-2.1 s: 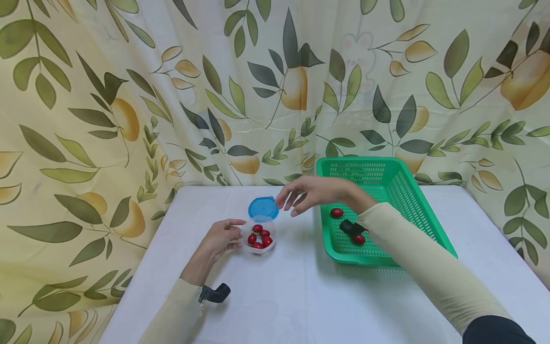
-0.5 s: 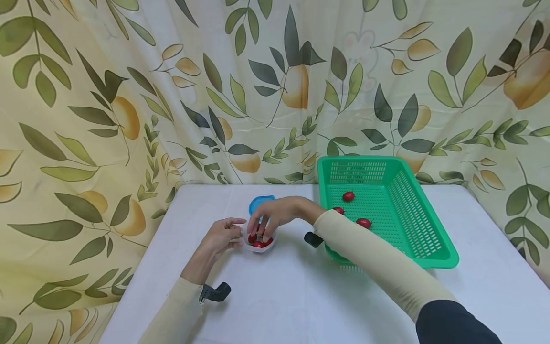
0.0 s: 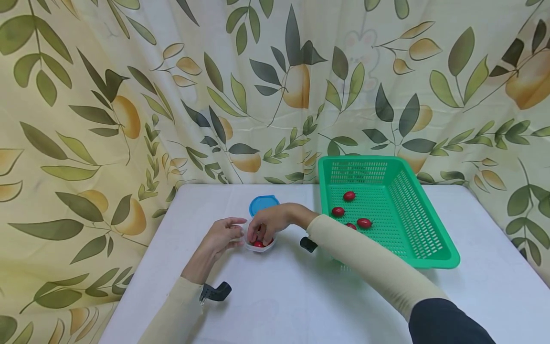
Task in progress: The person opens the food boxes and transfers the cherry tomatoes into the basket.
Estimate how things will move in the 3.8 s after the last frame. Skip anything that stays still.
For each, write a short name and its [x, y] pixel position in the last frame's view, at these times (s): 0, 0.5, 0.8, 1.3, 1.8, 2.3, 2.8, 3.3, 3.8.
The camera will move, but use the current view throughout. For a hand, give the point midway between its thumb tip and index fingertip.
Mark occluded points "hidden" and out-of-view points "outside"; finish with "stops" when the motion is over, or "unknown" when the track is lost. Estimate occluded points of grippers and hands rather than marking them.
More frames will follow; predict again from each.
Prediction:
red cherry tomato: [259, 245] [259, 244] [259, 244] [256, 242] [256, 242] [257, 240] [259, 238] [263, 234] [266, 228]
right hand: [266, 243] [268, 244] [268, 245] [266, 245] [265, 245] [267, 242] [268, 239] [270, 235] [276, 229]

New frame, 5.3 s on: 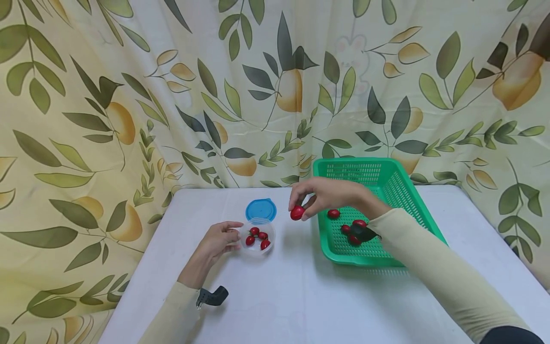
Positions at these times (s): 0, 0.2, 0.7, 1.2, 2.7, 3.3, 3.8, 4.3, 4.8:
red cherry tomato: [297, 213] [304, 209] [320, 203] [333, 199] [338, 240] [338, 240] [338, 240] [338, 240] hidden
right hand: [305, 215] [312, 211] [327, 206] [341, 201] [343, 197] [316, 201] [292, 206] [277, 216] [266, 229]

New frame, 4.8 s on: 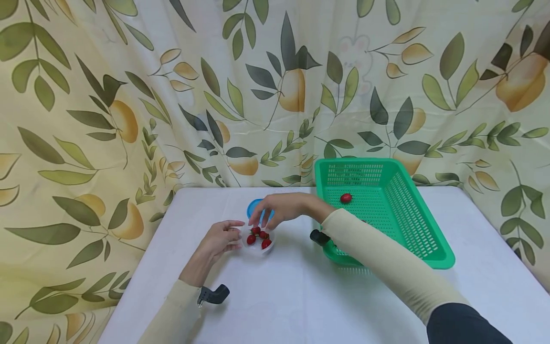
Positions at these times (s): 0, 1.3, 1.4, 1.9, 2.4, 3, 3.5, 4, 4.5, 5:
red cherry tomato: [266, 244] [259, 246] [258, 246] [255, 245] [254, 245] [257, 243] [260, 238] [260, 234] [266, 230] [277, 224]
right hand: [268, 229] [266, 248] [265, 249] [264, 249] [262, 247] [266, 244] [269, 240] [269, 235] [274, 232] [285, 227]

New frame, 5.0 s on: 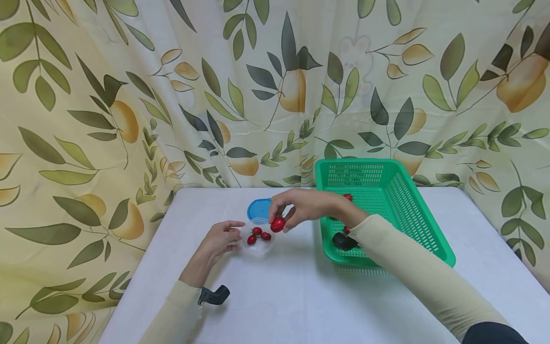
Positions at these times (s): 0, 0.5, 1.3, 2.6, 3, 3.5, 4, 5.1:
red cherry tomato: [278, 225] [294, 220] [322, 212] [351, 203] [331, 208] stops
right hand: [286, 227] [302, 222] [331, 214] [360, 206] [361, 201] [352, 202] [327, 202] [285, 220]

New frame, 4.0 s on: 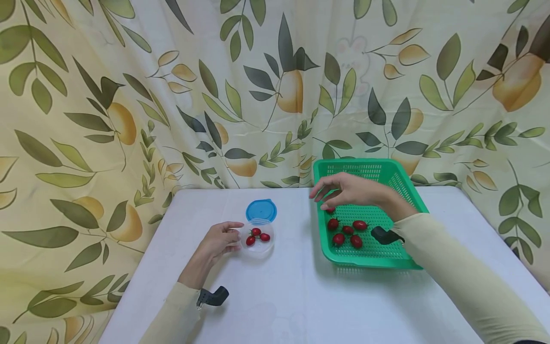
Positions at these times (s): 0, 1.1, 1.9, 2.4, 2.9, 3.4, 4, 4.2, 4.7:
right hand: [325, 203] [283, 220] [265, 235] [261, 240] [262, 243] [262, 249] stops

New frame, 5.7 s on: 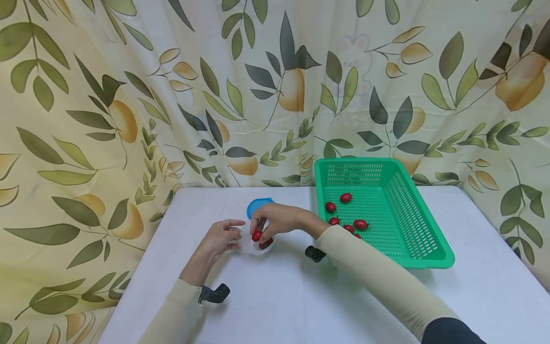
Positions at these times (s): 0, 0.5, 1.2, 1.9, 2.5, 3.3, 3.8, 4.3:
red cherry tomato: [256, 236] [260, 232] [273, 223] [295, 215] [316, 208] [341, 201] [355, 202] [341, 211]
right hand: [266, 238] [269, 234] [282, 224] [304, 216] [326, 209] [350, 203] [364, 201] [351, 199]

